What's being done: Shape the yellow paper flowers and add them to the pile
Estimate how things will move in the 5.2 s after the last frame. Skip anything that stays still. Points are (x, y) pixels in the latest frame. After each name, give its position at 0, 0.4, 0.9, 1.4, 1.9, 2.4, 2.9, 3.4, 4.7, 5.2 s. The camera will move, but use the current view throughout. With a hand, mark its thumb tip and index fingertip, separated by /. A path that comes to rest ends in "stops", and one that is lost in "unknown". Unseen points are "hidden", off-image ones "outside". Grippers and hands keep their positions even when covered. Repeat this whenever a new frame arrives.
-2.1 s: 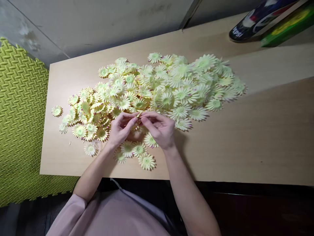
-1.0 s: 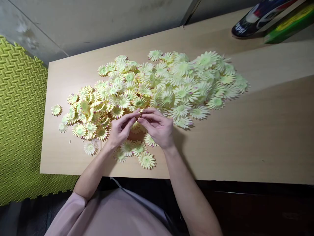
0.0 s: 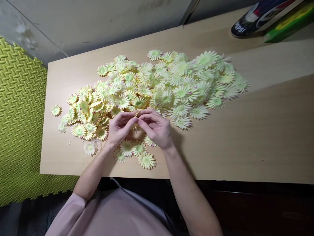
small stack of yellow paper flowers: (137, 114) (132, 117) (125, 113) (134, 112) (140, 114) stops
yellow paper flower: hidden (137, 117) (176, 103) (171, 96) stops
left hand: (137, 120)/(136, 115) (127, 112)/(126, 116) (119, 109)/(124, 111) (129, 113)/(127, 113) (137, 119)/(139, 116) (137, 120)/(139, 114) (138, 120)/(140, 115) stops
right hand: (138, 122)/(137, 122) (143, 120)/(142, 122) (177, 110)/(169, 109) (147, 116)/(148, 116) (139, 120)/(138, 121) (140, 118)/(138, 119) (140, 119)/(140, 117) (140, 120)/(139, 119) stops

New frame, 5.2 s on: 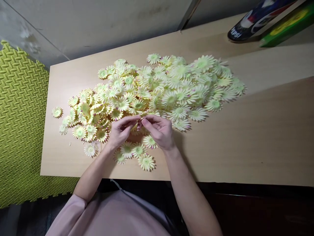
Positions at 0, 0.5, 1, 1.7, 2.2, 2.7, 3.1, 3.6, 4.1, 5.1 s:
small stack of yellow paper flowers: (140, 117) (140, 117) (141, 117) (140, 118) (142, 117) (143, 117) (142, 118) (136, 120) (133, 118) (141, 115)
yellow paper flower: hidden hidden hidden hidden hidden hidden hidden (140, 119) (149, 116) hidden
left hand: (136, 124)/(141, 118) (136, 123)/(140, 118) (136, 124)/(140, 117) (137, 125)/(141, 118) (135, 125)/(141, 119) (134, 125)/(142, 119) (135, 125)/(142, 120) (130, 117)/(128, 119) (130, 116)/(127, 117) (134, 125)/(142, 116)
right hand: (142, 121)/(140, 122) (141, 120)/(140, 122) (142, 119)/(139, 121) (142, 120)/(139, 121) (142, 121)/(139, 122) (143, 121)/(140, 122) (143, 122)/(140, 122) (143, 125)/(141, 125) (155, 112)/(154, 116) (141, 122)/(139, 121)

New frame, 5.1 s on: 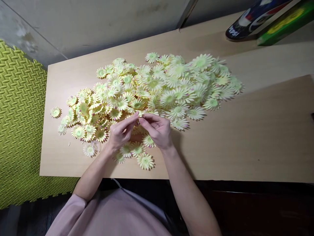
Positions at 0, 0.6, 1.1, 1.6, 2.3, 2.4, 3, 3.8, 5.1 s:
small stack of yellow paper flowers: (140, 115) (140, 115) (140, 114) (139, 115) (140, 115) (140, 115) (138, 116) (138, 118) (133, 118)
left hand: (133, 125)/(141, 116) (132, 125)/(140, 117) (132, 124)/(141, 116) (132, 124)/(140, 116) (132, 124)/(140, 116) (132, 124)/(140, 116) (135, 123)/(136, 118) (140, 126)/(139, 118) (135, 119)/(130, 120)

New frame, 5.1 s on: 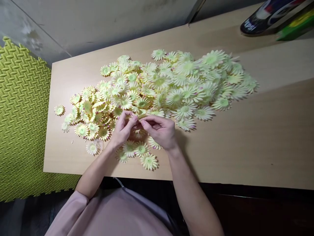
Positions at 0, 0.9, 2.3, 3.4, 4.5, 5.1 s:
small stack of yellow paper flowers: (137, 117) (137, 117) (144, 113) stops
yellow paper flower: (141, 117) (157, 96) (153, 100) stops
left hand: (139, 118)/(133, 119) (132, 112)/(128, 116) (136, 123)/(143, 115) stops
right hand: (141, 122)/(139, 123) (169, 105)/(166, 110) (143, 119)/(142, 119) (144, 119)/(141, 118) (141, 122)/(141, 119) (141, 121)/(141, 119)

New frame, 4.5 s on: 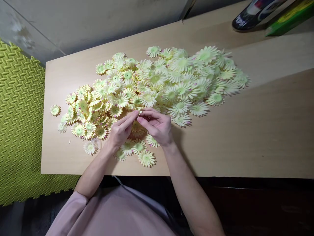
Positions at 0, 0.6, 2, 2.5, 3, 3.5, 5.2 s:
small stack of yellow paper flowers: (140, 113) (140, 113) (140, 113) (139, 113) (139, 114) (141, 113) (135, 119)
right hand: (138, 120)/(138, 116) (138, 119)/(138, 117) (138, 119)/(138, 117) (138, 119)/(138, 117) (139, 120)/(138, 117) (139, 120)/(139, 118) (156, 117)/(157, 115)

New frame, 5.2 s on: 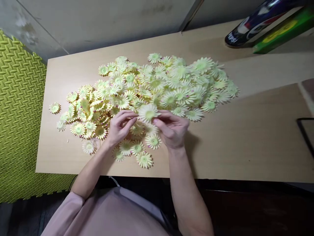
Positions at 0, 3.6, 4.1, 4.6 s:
small stack of yellow paper flowers: (136, 120) (141, 126) (141, 125) (136, 120)

